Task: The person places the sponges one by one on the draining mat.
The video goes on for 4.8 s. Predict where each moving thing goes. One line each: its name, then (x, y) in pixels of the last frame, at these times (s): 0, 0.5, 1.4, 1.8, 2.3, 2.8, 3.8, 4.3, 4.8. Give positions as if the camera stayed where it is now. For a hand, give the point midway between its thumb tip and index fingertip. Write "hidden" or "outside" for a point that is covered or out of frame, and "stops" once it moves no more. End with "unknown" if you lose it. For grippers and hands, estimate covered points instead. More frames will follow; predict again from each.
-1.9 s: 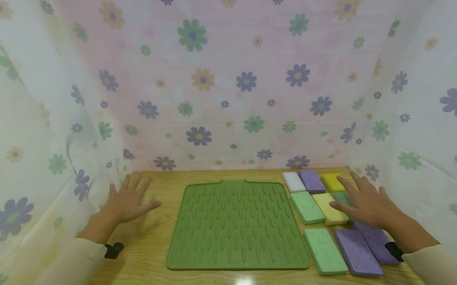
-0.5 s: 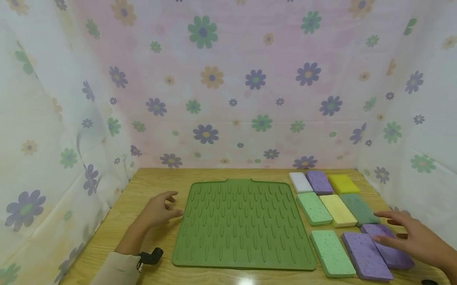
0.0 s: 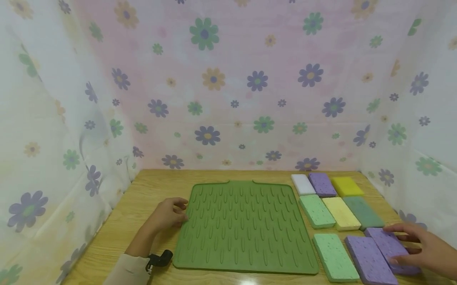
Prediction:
purple sponge: (392, 250) (391, 250) (392, 245) (392, 243) (375, 230) (357, 222) (319, 203) (297, 198) (278, 196)

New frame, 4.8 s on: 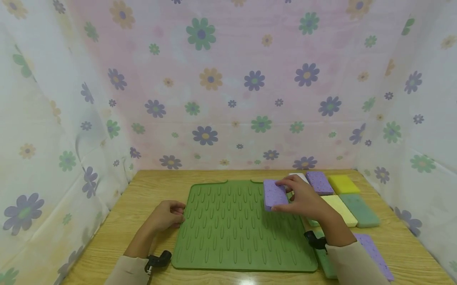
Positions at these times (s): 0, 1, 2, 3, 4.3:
purple sponge: (276, 195) (241, 191) (207, 192) (199, 194) (199, 194)
right hand: (278, 197) (243, 191) (210, 193) (202, 194) (209, 195)

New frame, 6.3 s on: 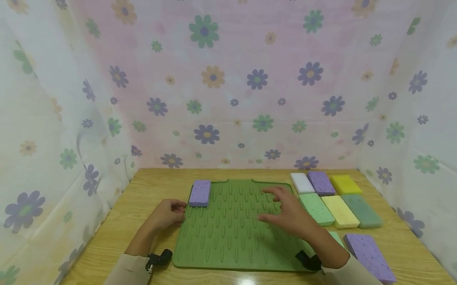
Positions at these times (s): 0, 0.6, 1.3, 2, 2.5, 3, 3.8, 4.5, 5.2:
purple sponge: (370, 257) (370, 257) (370, 257) (370, 257) (369, 258) (370, 258) (367, 248) (347, 235) (329, 225)
right hand: (263, 205) (282, 214) (328, 224) (364, 241) (368, 251) (369, 254) (364, 241) (346, 232) (327, 223)

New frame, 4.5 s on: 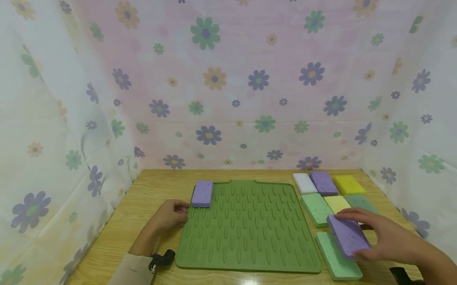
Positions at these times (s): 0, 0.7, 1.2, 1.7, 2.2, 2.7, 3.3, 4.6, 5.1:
purple sponge: (349, 235) (330, 225) (318, 220) (305, 215) (296, 212) (282, 206) (266, 199) (239, 193) (233, 194)
right hand: (349, 233) (330, 224) (316, 219) (305, 214) (294, 210) (281, 205) (266, 200) (240, 192) (234, 193)

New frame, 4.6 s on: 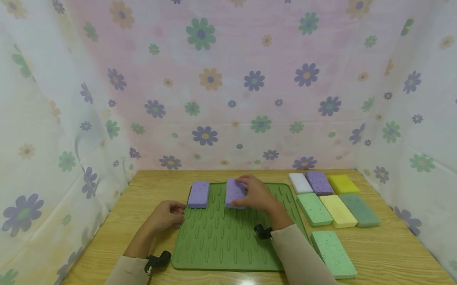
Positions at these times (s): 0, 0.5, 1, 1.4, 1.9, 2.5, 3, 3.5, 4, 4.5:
purple sponge: (236, 193) (229, 194) (224, 194) (222, 194) (222, 194) (220, 194) stops
right hand: (236, 192) (231, 193) (225, 193) (224, 195) (232, 194) (229, 194) (228, 195) unknown

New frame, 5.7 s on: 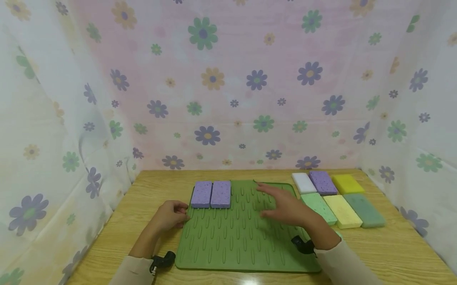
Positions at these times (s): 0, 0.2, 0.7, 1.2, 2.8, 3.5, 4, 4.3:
light green sponge: (337, 257) (337, 257) (337, 257) (337, 257) (337, 257) (337, 254) (336, 250) (336, 247)
right hand: (261, 202) (268, 204) (287, 211) (304, 219) unknown

